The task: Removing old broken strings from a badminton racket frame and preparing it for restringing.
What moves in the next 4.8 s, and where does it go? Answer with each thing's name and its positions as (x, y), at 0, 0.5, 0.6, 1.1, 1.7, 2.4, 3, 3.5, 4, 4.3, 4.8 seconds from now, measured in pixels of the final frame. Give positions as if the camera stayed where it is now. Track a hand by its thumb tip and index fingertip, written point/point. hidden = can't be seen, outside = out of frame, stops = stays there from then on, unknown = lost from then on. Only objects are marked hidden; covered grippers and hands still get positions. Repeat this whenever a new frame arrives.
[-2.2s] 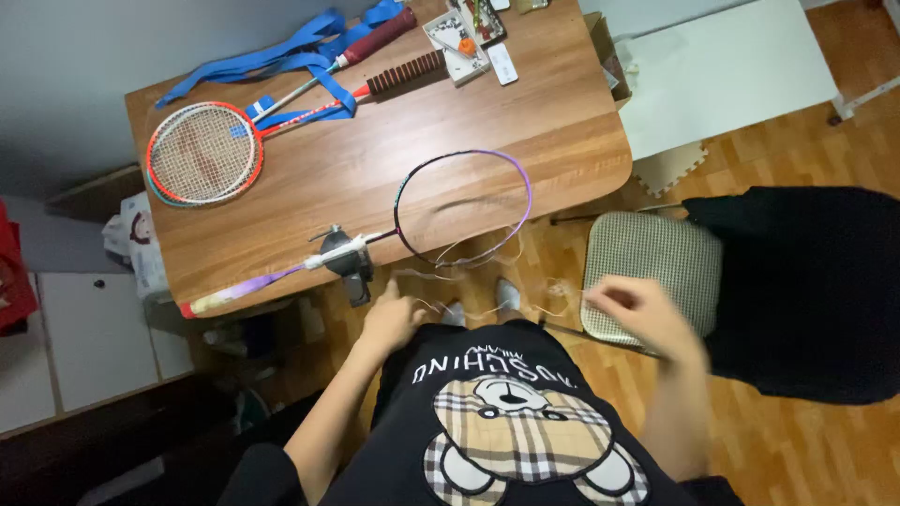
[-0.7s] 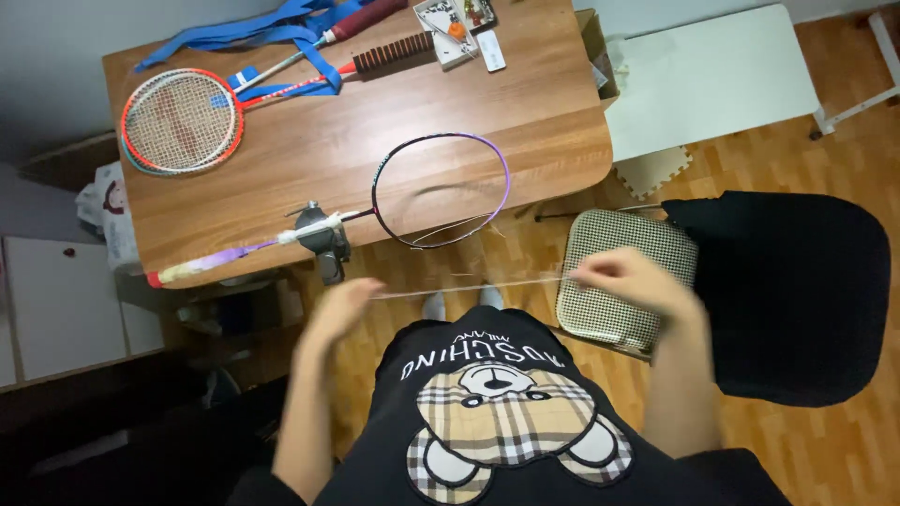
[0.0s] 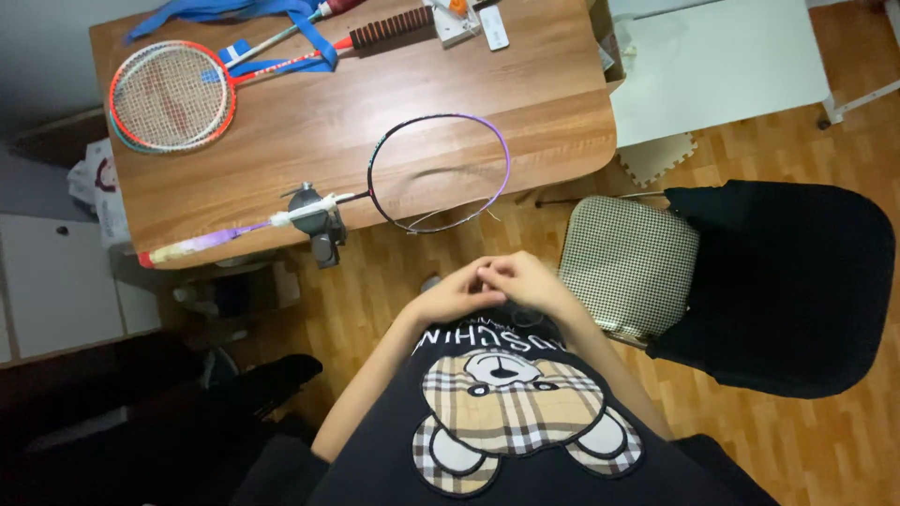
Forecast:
thin white racket string: (509, 302) (469, 268) (507, 253) (448, 262) (466, 246) (424, 273) (477, 246) (453, 257) (435, 239) (407, 249) (463, 275)
left hand: (494, 293)/(504, 261) (228, 254)/(246, 266) (243, 258)/(261, 272) (430, 260)/(444, 259) (386, 292)/(365, 283) (187, 292)/(199, 308) (406, 259)/(417, 249) (289, 283)/(278, 284) (281, 232)/(295, 233) (163, 272)/(185, 287) (170, 294)/(191, 301)
right hand: (482, 274)/(486, 287) (698, 275)/(687, 275) (727, 258)/(716, 268) (432, 304)/(426, 247) (555, 290)/(550, 295) (643, 261)/(639, 265) (523, 251)/(529, 256) (565, 250)/(577, 274) (538, 249)/(560, 269) (615, 244)/(610, 253) (878, 262)/(843, 276)

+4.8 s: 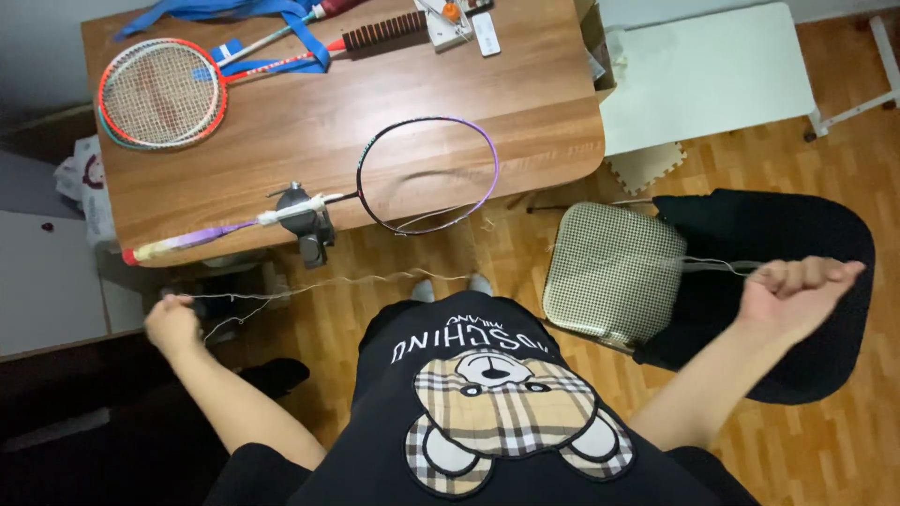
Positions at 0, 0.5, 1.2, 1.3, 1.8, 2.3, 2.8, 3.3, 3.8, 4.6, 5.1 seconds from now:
thin white racket string: (457, 275) (497, 303) (514, 258) (508, 261) (452, 269) (486, 246) (477, 295) (464, 258) (518, 259) (437, 255) (476, 254)
left hand: (159, 291)/(180, 299) (281, 324)/(276, 327) (484, 256)/(490, 231) (513, 269)/(522, 234) (203, 265)/(204, 276) (490, 283)/(489, 273) (220, 326)/(206, 334) (418, 272)/(427, 273) (340, 302)/(325, 291) (194, 262)/(204, 270) (450, 257)/(456, 259)
right hand: (867, 268)/(832, 281) (895, 262)/(877, 280) (535, 255)/(525, 267) (521, 256)/(512, 271) (675, 257)/(669, 277) (486, 272)/(486, 278) (636, 265)/(625, 276) (496, 264)/(493, 274) (563, 262)/(556, 271) (614, 250)/(604, 256) (493, 255)/(490, 264)

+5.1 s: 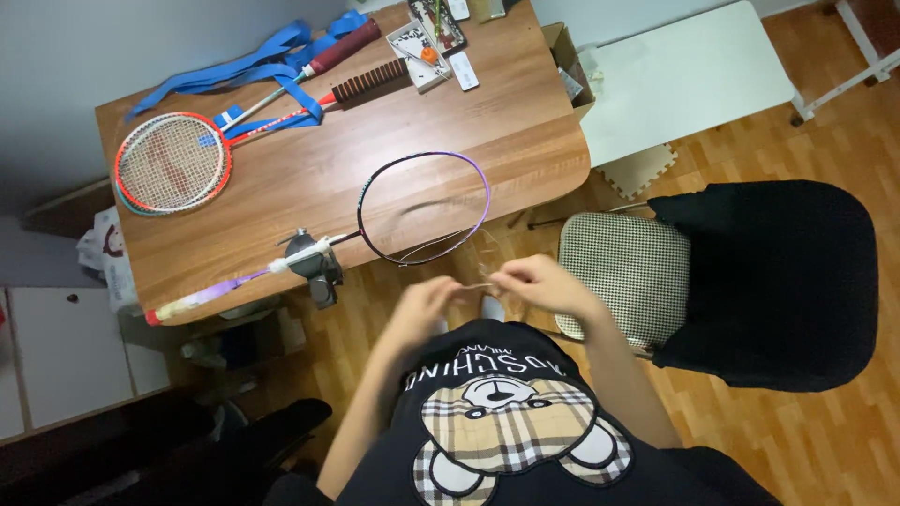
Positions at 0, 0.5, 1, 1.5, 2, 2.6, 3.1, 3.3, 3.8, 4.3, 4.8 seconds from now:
thin white racket string: (478, 284) (506, 274) (447, 269) (448, 272) (487, 274) (520, 250) (469, 261) (454, 274) (519, 291) (523, 275) (527, 260)
left hand: (454, 289)/(460, 290) (304, 288)/(305, 288) (329, 263)/(345, 279) (241, 282)/(265, 293) (490, 304)/(493, 305) (323, 262)/(355, 273) (485, 299)/(484, 319) (492, 309)/(487, 328) (496, 314)/(483, 333) (537, 288)/(537, 244) (497, 276)/(499, 294)
right hand: (494, 283)/(493, 292) (554, 273)/(554, 288) (506, 277)/(509, 291) (589, 257)/(594, 280) (497, 282)/(499, 295) (592, 271)/(589, 284) (497, 341)/(471, 308) (488, 303)/(464, 296) (578, 212)/(565, 229) (555, 219)/(545, 225) (574, 223)/(569, 222)

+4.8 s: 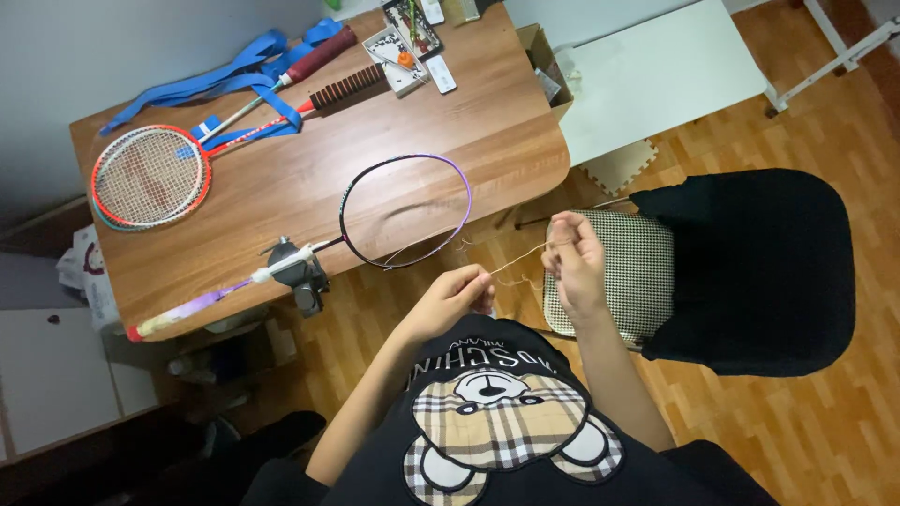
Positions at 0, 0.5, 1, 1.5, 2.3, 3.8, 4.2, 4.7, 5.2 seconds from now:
thin white racket string: (515, 261) (514, 259) (496, 267) (488, 275) (516, 270) (441, 254) (450, 252) (466, 261) (442, 260)
left hand: (486, 278)/(488, 297) (469, 272)/(478, 290) (461, 264)/(471, 282) (486, 270)/(489, 287) (475, 256)/(453, 231) (445, 272)/(454, 274) (450, 271)/(455, 272) (449, 261)/(464, 251) (434, 257)/(449, 257)
right hand: (560, 223)/(555, 222) (586, 217)/(581, 218) (572, 224)/(567, 221) (496, 288)/(493, 276) (530, 269)/(530, 267) (493, 274)/(492, 274) (490, 277)/(487, 277) (494, 271)/(491, 271) (455, 236)/(454, 234)

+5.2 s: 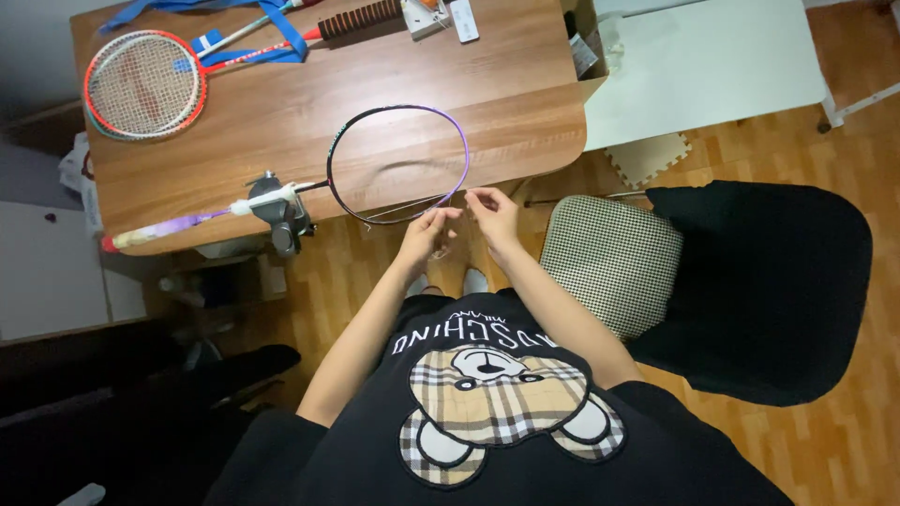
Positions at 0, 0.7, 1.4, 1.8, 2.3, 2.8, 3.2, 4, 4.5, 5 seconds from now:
thin white racket string: (450, 218) (444, 215) (440, 204) (429, 205) (412, 208) (392, 212) (446, 204) (476, 205) (480, 201) (483, 201)
left hand: (443, 213)/(458, 216) (441, 210)/(455, 212) (446, 213)/(460, 217) (456, 236)/(462, 232) (406, 192)/(404, 184) (363, 202)/(369, 192) (358, 215)/(359, 209) (413, 245)/(413, 225) stops
right hand: (468, 195)/(467, 193) (459, 194)/(460, 191) (456, 183)/(458, 171) (457, 186)/(459, 185) (420, 184)/(420, 185) (385, 196)/(382, 198) (362, 215)/(364, 214) (411, 211)/(416, 209) (417, 208)/(422, 206) (416, 206)/(423, 205)

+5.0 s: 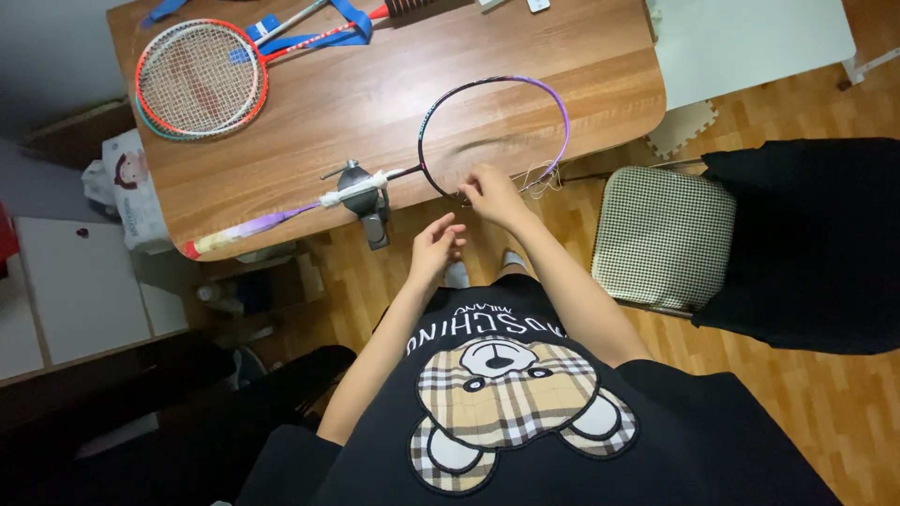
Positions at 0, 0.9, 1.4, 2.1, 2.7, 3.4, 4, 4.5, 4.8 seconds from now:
thin white racket string: (532, 180) (530, 181) (532, 183) (519, 189) (438, 236) (474, 216) (478, 217) (474, 209) (469, 215)
left hand: (451, 230)/(453, 215) (453, 216)/(456, 208) (450, 216)/(454, 207) (421, 206)/(430, 205) (363, 286)/(361, 287) (448, 254)/(459, 252) (440, 243)/(445, 249) (394, 350)/(400, 354) (407, 312)/(408, 325)
right hand: (462, 190)/(468, 189) (461, 191)/(468, 192) (461, 194)/(465, 193) (463, 218)/(458, 193) (457, 217)/(444, 214) (471, 285)/(473, 280) (447, 252)/(443, 227) (466, 225)/(463, 235) (541, 290)/(553, 289)

